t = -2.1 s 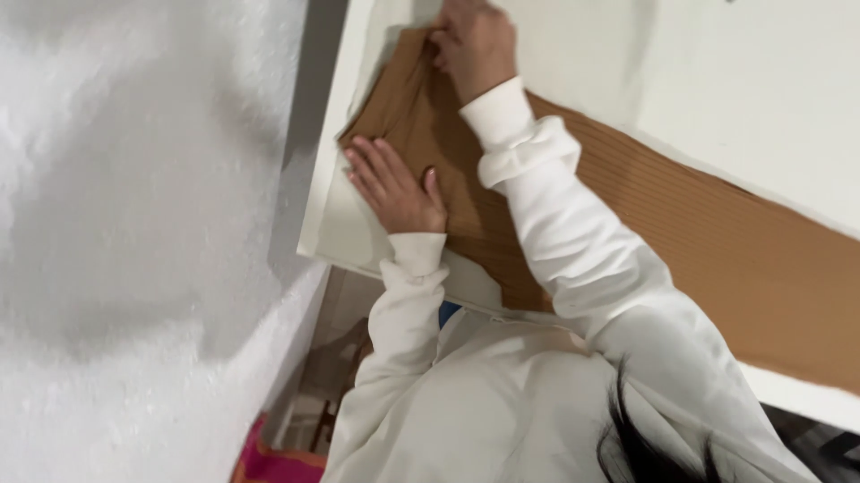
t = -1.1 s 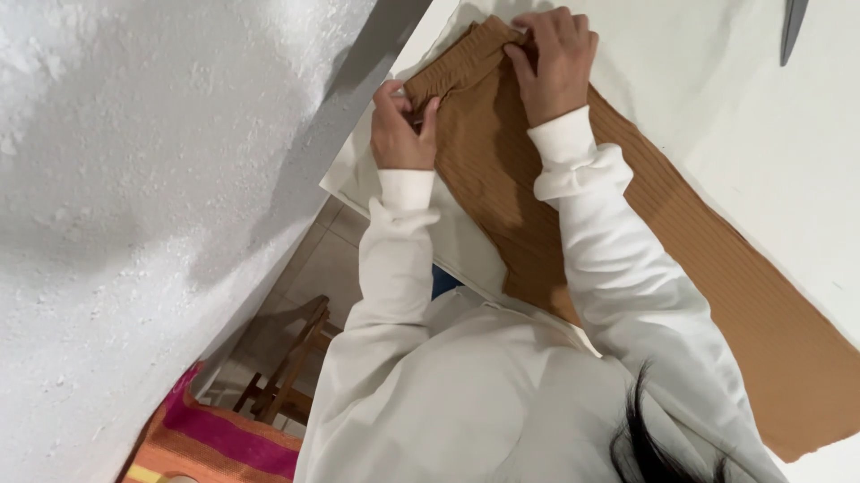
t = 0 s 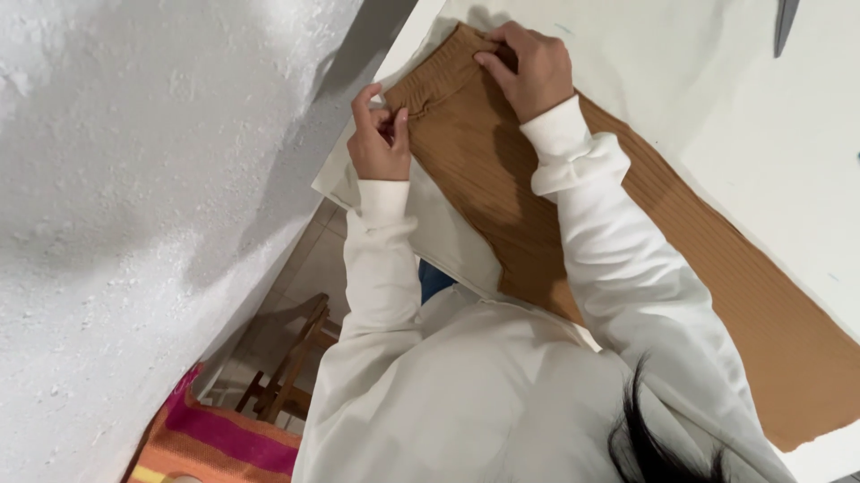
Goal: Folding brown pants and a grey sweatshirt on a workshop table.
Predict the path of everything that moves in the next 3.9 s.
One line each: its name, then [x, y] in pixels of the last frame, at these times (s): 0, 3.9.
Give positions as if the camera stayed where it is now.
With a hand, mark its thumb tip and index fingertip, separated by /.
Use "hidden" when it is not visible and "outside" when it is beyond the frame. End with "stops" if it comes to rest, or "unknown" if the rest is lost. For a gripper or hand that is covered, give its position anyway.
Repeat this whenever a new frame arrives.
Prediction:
brown ribbed pants: [652, 215] [639, 230]
left hand: [406, 115]/[382, 90] [455, 119]/[442, 54]
right hand: [478, 56]/[495, 38] [485, 52]/[475, 14]

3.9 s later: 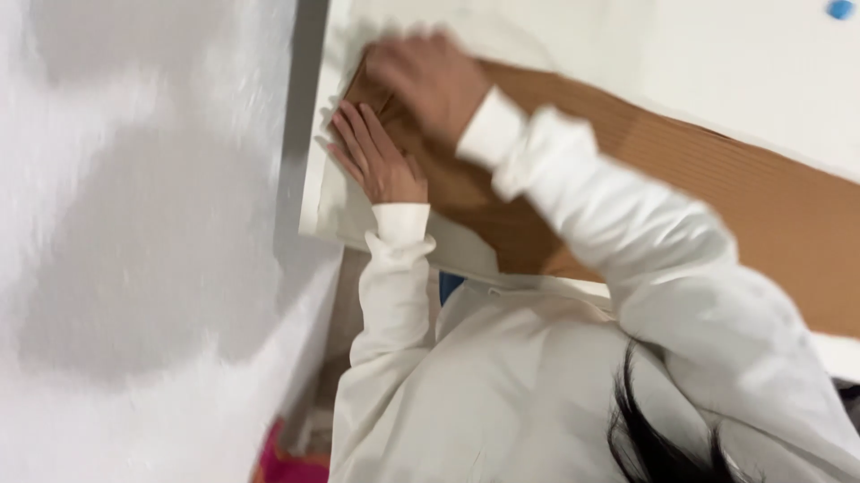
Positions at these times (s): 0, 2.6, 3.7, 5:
grey sweatpants: hidden outside [693, 223] outside
left hand: [400, 152]/[364, 104] outside [537, 220]/[516, 217] outside
right hand: [400, 87]/[377, 60] outside outside unknown

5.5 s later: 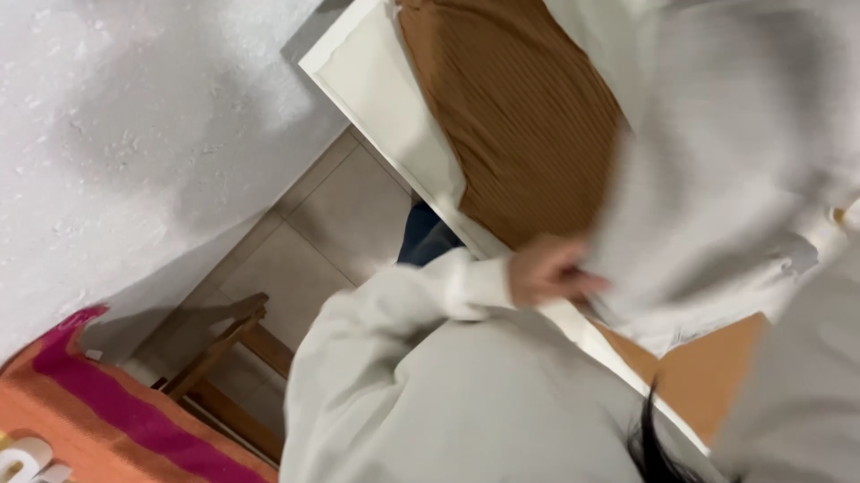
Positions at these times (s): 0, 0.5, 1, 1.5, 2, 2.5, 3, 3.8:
grey sweatpants: [719, 168] [527, 161] [496, 165] [494, 165] [488, 146] [492, 147] [500, 153] [635, 272]
left hand: [599, 294]/[605, 266] [476, 238]/[483, 221] [464, 234]/[470, 233] [458, 230]/[463, 228] [420, 108]/[409, 93] [428, 86]/[406, 60] [440, 97]/[424, 61] [593, 243]/[583, 203]

